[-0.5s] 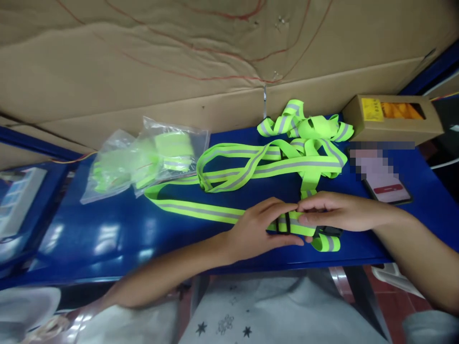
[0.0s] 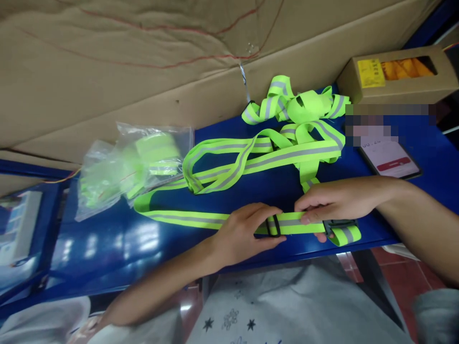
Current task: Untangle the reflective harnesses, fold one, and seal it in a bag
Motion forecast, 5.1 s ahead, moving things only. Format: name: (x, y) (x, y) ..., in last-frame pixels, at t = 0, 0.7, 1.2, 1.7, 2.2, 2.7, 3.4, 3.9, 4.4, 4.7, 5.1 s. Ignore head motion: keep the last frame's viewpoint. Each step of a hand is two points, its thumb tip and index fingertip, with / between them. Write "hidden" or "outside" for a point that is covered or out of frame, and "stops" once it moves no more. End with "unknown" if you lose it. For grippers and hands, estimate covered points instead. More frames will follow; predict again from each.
neon green reflective harness: (258, 165) (253, 166) (251, 166) (246, 167) (244, 169) (245, 168) (244, 170) (247, 169) (243, 167) (241, 170) (234, 173)
left hand: (287, 240)/(283, 215) (272, 233)/(268, 213) (255, 220)/(252, 207) (260, 226)/(256, 209) (241, 217)/(237, 205) (251, 230)/(248, 214) (234, 216)/(229, 198) (182, 221)/(181, 200) (152, 210)/(159, 197) (152, 218)/(161, 197) (194, 214)/(193, 196)
right hand: (300, 229)/(315, 236) (276, 228)/(265, 203) (299, 191)/(279, 187) (275, 209)/(266, 204) unknown

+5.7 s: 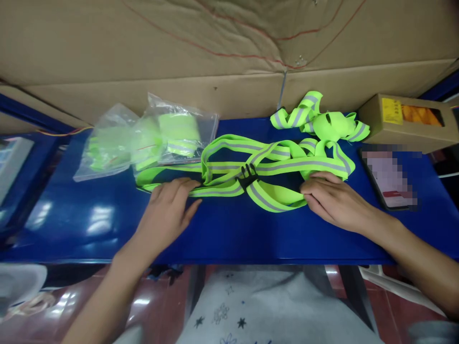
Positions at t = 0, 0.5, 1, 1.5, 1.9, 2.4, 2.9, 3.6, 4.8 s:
neon green reflective harness: (251, 172) (257, 170) (253, 171) (249, 174) (245, 181) (241, 180) (235, 177) (235, 182) (231, 180)
left hand: (199, 200)/(201, 186) (249, 193)/(259, 181) (235, 187)/(244, 174) (248, 203)/(245, 206) (236, 195)/(235, 203) (235, 194)/(235, 193) (266, 236)/(256, 224) (227, 202)/(229, 207) (254, 212)/(255, 219)
right hand: (305, 196)/(301, 200) (304, 197)/(296, 194) (301, 203)/(296, 179) (297, 204)/(296, 192) (284, 217)/(286, 193) (286, 212)/(290, 190) (282, 217)/(284, 196) (298, 217)/(293, 194) (308, 216)/(299, 216)

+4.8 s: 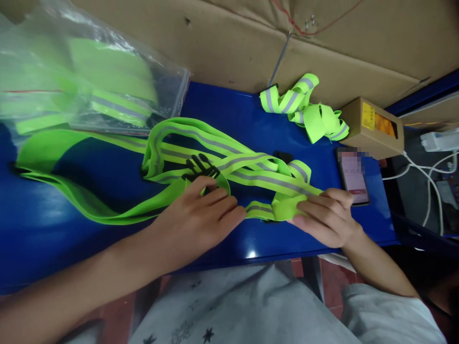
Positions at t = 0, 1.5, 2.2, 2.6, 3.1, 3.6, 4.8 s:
neon green reflective harness: (204, 167) (207, 169) (210, 159) (214, 167) (215, 173) (223, 183) (267, 191)
left hand: (232, 210)/(234, 219) (247, 205)/(259, 198) (225, 200)/(237, 197) (243, 219)/(254, 206) (240, 222)/(245, 219) (201, 206)/(209, 202) (265, 166)/(258, 170)
right hand: (291, 214)/(284, 216) (301, 199)/(302, 198) (311, 183)/(297, 173) (255, 228)/(244, 221) (275, 223)/(265, 204) (294, 211)/(280, 198) (335, 139)/(345, 107)

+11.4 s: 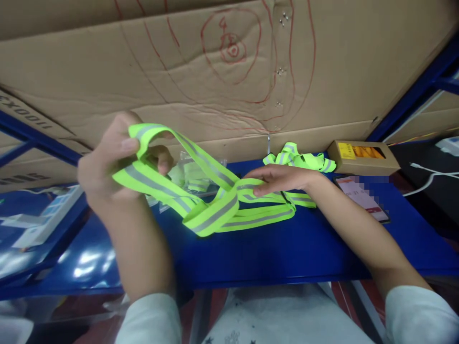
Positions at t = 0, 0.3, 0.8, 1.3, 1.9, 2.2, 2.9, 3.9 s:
neon green reflective harness: (219, 196) (217, 192) (234, 169) (228, 146) (230, 151) (226, 165) (220, 192) (232, 192)
left hand: (132, 139)/(127, 143) (127, 151)/(128, 147) (191, 171)/(189, 168) (151, 112)/(137, 104) (143, 127)/(138, 128) (163, 146)/(164, 156) unknown
right hand: (253, 196)/(244, 193) (259, 185)/(263, 184) (282, 119)/(292, 112) (291, 82)/(290, 95) (299, 73)/(315, 63) (279, 114)/(285, 121) (230, 170)/(233, 167) (296, 185)/(296, 159)

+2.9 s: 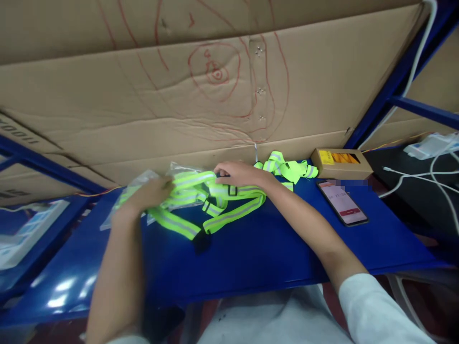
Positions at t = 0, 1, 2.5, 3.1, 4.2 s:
neon green reflective harness: (208, 201) (219, 199) (226, 214) (229, 214) (224, 218)
right hand: (218, 178)/(221, 176) (279, 191)/(278, 167) (282, 197)/(281, 200) (275, 199)/(266, 188) (271, 201)/(263, 189)

